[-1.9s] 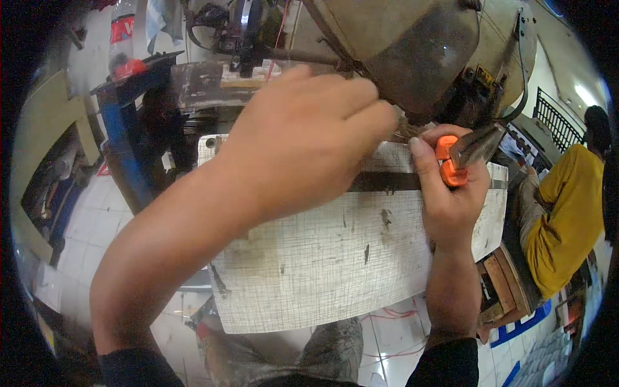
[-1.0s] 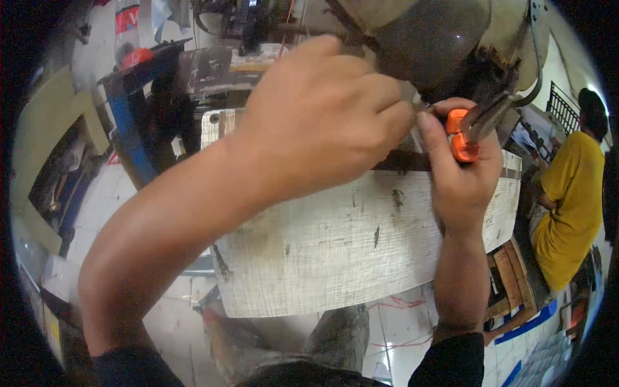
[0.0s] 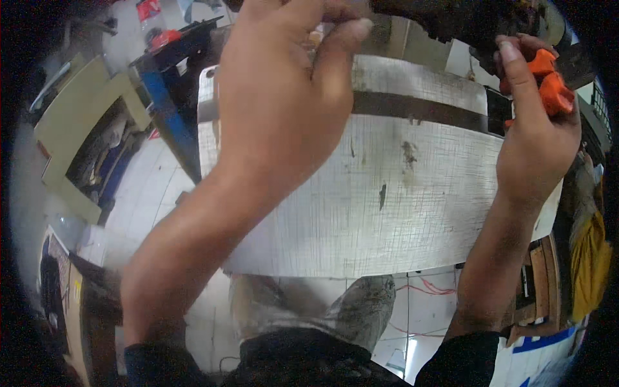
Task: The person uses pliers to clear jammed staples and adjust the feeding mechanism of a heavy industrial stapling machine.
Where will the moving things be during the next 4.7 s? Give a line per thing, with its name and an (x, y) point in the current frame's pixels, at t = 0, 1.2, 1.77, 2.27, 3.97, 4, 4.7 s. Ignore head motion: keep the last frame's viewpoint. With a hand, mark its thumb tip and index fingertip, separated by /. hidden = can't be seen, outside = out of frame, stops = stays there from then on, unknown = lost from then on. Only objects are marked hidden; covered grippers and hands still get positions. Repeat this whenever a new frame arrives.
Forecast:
orange-handled pliers: (559, 79) (549, 71) (548, 69) (548, 72) hidden hidden hidden
left hand: (383, 18)/(369, 10) (369, 23)/(388, 16) (361, 21)/(386, 13) (379, 28)/(388, 24) (342, 67)/(366, 42) (340, 70)/(365, 42) (330, 53)/(342, 40)
right hand: (506, 54)/(507, 43) (498, 55)/(501, 45) (496, 52)/(502, 44) (496, 55)/(505, 47) (522, 256)/(536, 222) (521, 258)/(536, 224) (532, 263)/(543, 226)

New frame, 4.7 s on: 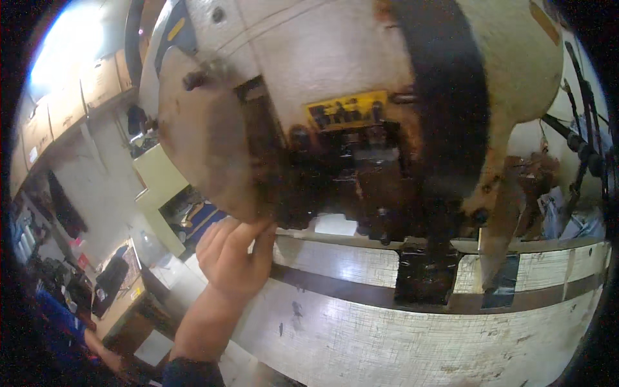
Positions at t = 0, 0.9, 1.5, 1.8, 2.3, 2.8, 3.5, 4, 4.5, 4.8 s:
left hand: (261, 226)/(259, 220) (271, 228)/(267, 225) (274, 245)/(276, 225) (262, 244)/(263, 230) (255, 242)/(251, 233) (247, 256)/(252, 245) (246, 242)/(254, 223) (260, 240)/(279, 224) (271, 237)/(281, 227) (263, 260)/(269, 252)

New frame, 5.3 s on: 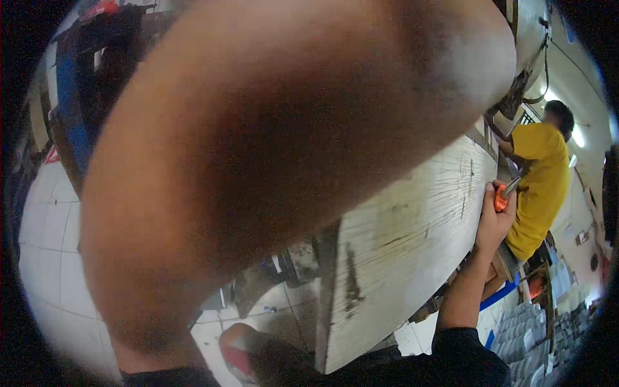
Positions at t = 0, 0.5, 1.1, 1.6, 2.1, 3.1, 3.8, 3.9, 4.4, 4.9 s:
orange-handled pliers: (504, 195) (511, 197) (490, 207) (492, 211) (490, 213) (492, 219) (497, 220) (496, 220) (497, 219) (500, 217)
left hand: (389, 137)/(408, 122) (394, 110)/(410, 96) (451, 69)/(452, 66) (462, 81)/(466, 71) (472, 70)/(475, 67) (481, 64)/(493, 62) (465, 62)/(481, 61) (468, 63)/(485, 61) (472, 62)/(490, 60) (459, 69)/(451, 69)
right hand: (490, 186)/(493, 185) (497, 186)/(500, 186) (479, 194)/(487, 190) (479, 196)/(487, 192) (477, 198)/(488, 193) (477, 202)/(488, 198) (482, 200)/(493, 196) stops

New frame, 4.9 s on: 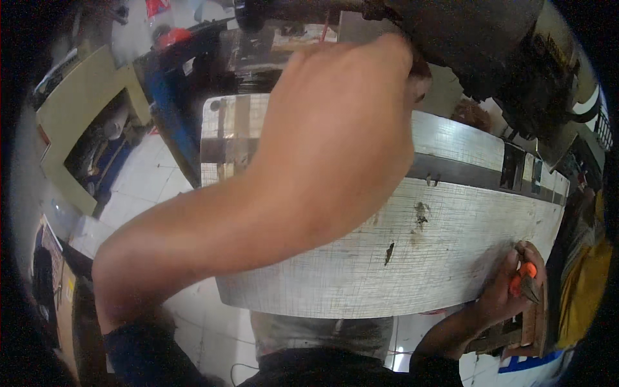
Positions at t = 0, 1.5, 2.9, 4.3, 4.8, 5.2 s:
orange-handled pliers: (524, 281) (530, 283) hidden (430, 244) (332, 307) (333, 307)
left hand: (404, 93)/(400, 93) (424, 82)/(384, 55) (309, 161)/(441, 132) (285, 170)/(311, 153) (206, 200)/(200, 176) (212, 225)/(231, 197)
right hand: (514, 252)/(524, 248) (518, 253)/(529, 251) (509, 238)/(511, 234) (403, 222)/(439, 203) (329, 212)/(353, 193) (365, 218)/(372, 212)

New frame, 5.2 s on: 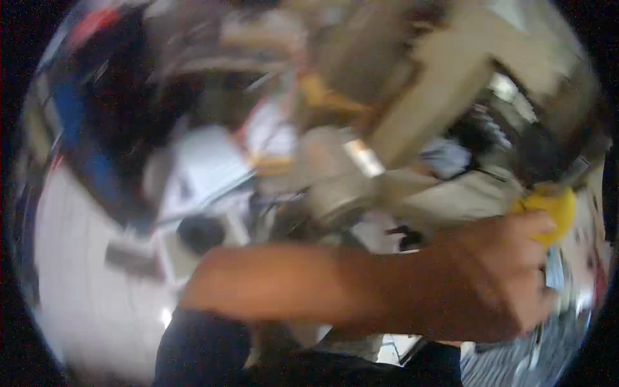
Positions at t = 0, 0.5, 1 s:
left hand: (521, 313)/(516, 301) (330, 275)/(327, 268) (336, 274)/(335, 268)
right hand: (477, 266)/(483, 263) (508, 277)/(513, 274) (509, 277)/(519, 277)

